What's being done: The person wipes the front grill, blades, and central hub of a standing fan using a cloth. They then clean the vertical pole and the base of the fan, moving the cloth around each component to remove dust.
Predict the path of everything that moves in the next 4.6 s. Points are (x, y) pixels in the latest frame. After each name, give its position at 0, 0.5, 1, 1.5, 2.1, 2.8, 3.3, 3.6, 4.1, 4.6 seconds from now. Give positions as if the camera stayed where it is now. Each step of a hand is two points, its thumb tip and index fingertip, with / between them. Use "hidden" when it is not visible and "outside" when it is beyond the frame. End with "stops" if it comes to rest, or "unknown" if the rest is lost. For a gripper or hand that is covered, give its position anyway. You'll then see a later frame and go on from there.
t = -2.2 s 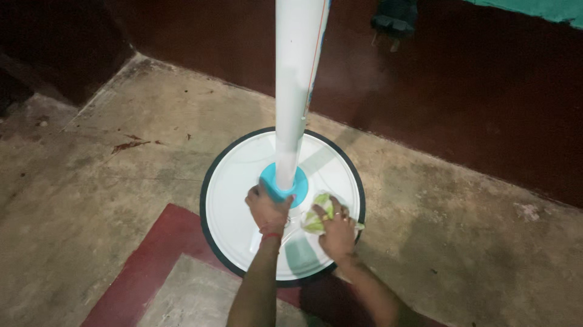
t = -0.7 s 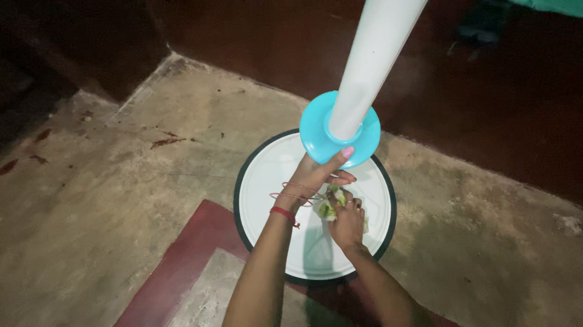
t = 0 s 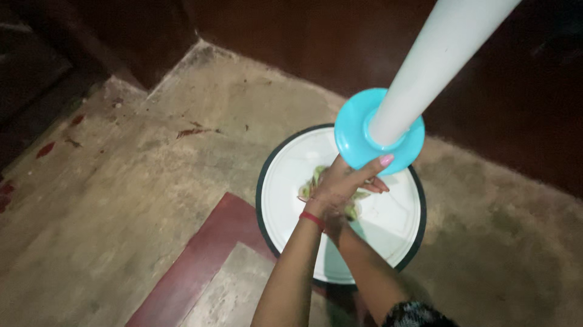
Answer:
green and white cloth: (319, 186) (348, 217) (366, 197) (346, 227) (339, 237) (373, 170) (361, 182) (350, 184) (360, 186) (358, 170)
blue plastic pole collar: (379, 132) (362, 137) (369, 135) (364, 138) (348, 138) (333, 160) (333, 170) (328, 169) (328, 181) (324, 175)
left hand: (387, 161)/(382, 153) (372, 159)/(370, 156) (377, 161)/(375, 158) (374, 162)/(372, 161) (358, 159)/(351, 148) (319, 123)/(315, 136) (312, 143)/(315, 155) (307, 152)/(312, 155) (318, 143)/(320, 152) (302, 161)/(307, 166)
right hand: (305, 192)/(308, 179) (326, 230)/(323, 221) (349, 197)/(347, 186) (342, 237)/(335, 218) (343, 224)/(338, 209) (355, 115)/(341, 119) (358, 150)/(356, 144) (357, 159)/(358, 156) (348, 150)/(352, 142) (357, 165)/(362, 155)

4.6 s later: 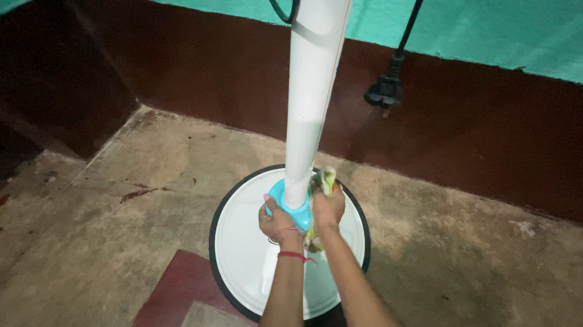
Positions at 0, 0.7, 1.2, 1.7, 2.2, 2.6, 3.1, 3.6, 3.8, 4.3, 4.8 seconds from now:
green and white cloth: (321, 195) (328, 215) (325, 201) (329, 218) (324, 205) (313, 217) (313, 212) (324, 230) (338, 238) (323, 205) (327, 197)
blue plastic pole collar: (291, 204) (301, 209) (295, 207) (302, 212) (294, 213) (293, 214) (288, 213) (286, 216) (284, 216) (299, 233) (299, 233)
left hand: (267, 195)/(274, 199) (284, 181)/(288, 187) (270, 195)/(276, 198) (288, 178)/(293, 184) (270, 207)/(274, 208) (269, 214)/(272, 213) (273, 217)/(271, 216) (270, 217)/(268, 216) (272, 225)/(265, 226) (281, 223)/(266, 206) (294, 216)/(282, 186)
right hand: (318, 191)/(322, 181) (308, 182)/(311, 175) (318, 195)/(324, 192) (313, 184)/(316, 179) (318, 201)/(326, 197) (308, 224)/(313, 209) (304, 226)/(316, 203) (325, 226)/(326, 218) (323, 245)/(334, 219) (323, 210)/(323, 188) (322, 195)/(323, 178)

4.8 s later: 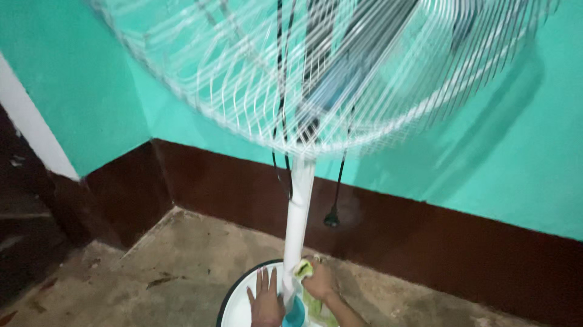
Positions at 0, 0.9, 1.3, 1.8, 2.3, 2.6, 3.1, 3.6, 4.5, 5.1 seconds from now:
green and white cloth: (308, 280) (372, 269) (529, 244) hidden hidden hidden hidden outside outside (220, 60)
blue and white standing fan head: (332, 59) (332, 59) (332, 59) (332, 59) (376, 9) outside outside outside (433, 8) (433, 8)
left hand: (281, 297)/(273, 269) (272, 324)/(260, 269) outside/(292, 242) unknown
right hand: (304, 278)/(306, 263) (352, 292)/(326, 251) (567, 315)/(456, 191) unknown

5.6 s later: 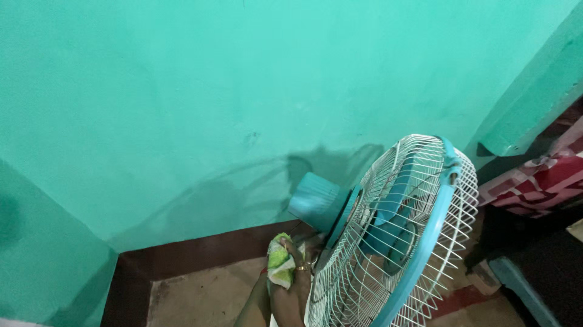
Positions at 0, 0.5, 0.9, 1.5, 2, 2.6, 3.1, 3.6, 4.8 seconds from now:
green and white cloth: (281, 260) (292, 270) (313, 244) outside (298, 266) outside (305, 268) (274, 322) outside
black power cord with plug: hidden (313, 186) (315, 291) (229, 287) (346, 244) (180, 238) (176, 276) hidden outside
left hand: (306, 263)/(309, 271) (282, 197)/(293, 203) (286, 326)/(285, 309) (204, 181)/(242, 198) outside/(304, 320) (160, 269)/(209, 235) (125, 294)/(190, 230) (239, 315)/(228, 270) unknown
right hand: (274, 268)/(282, 244) (276, 277)/(294, 246) (366, 199)/(326, 198) outside (339, 205)/(297, 215) outside (355, 211)/(312, 199) outside/(248, 278) outside

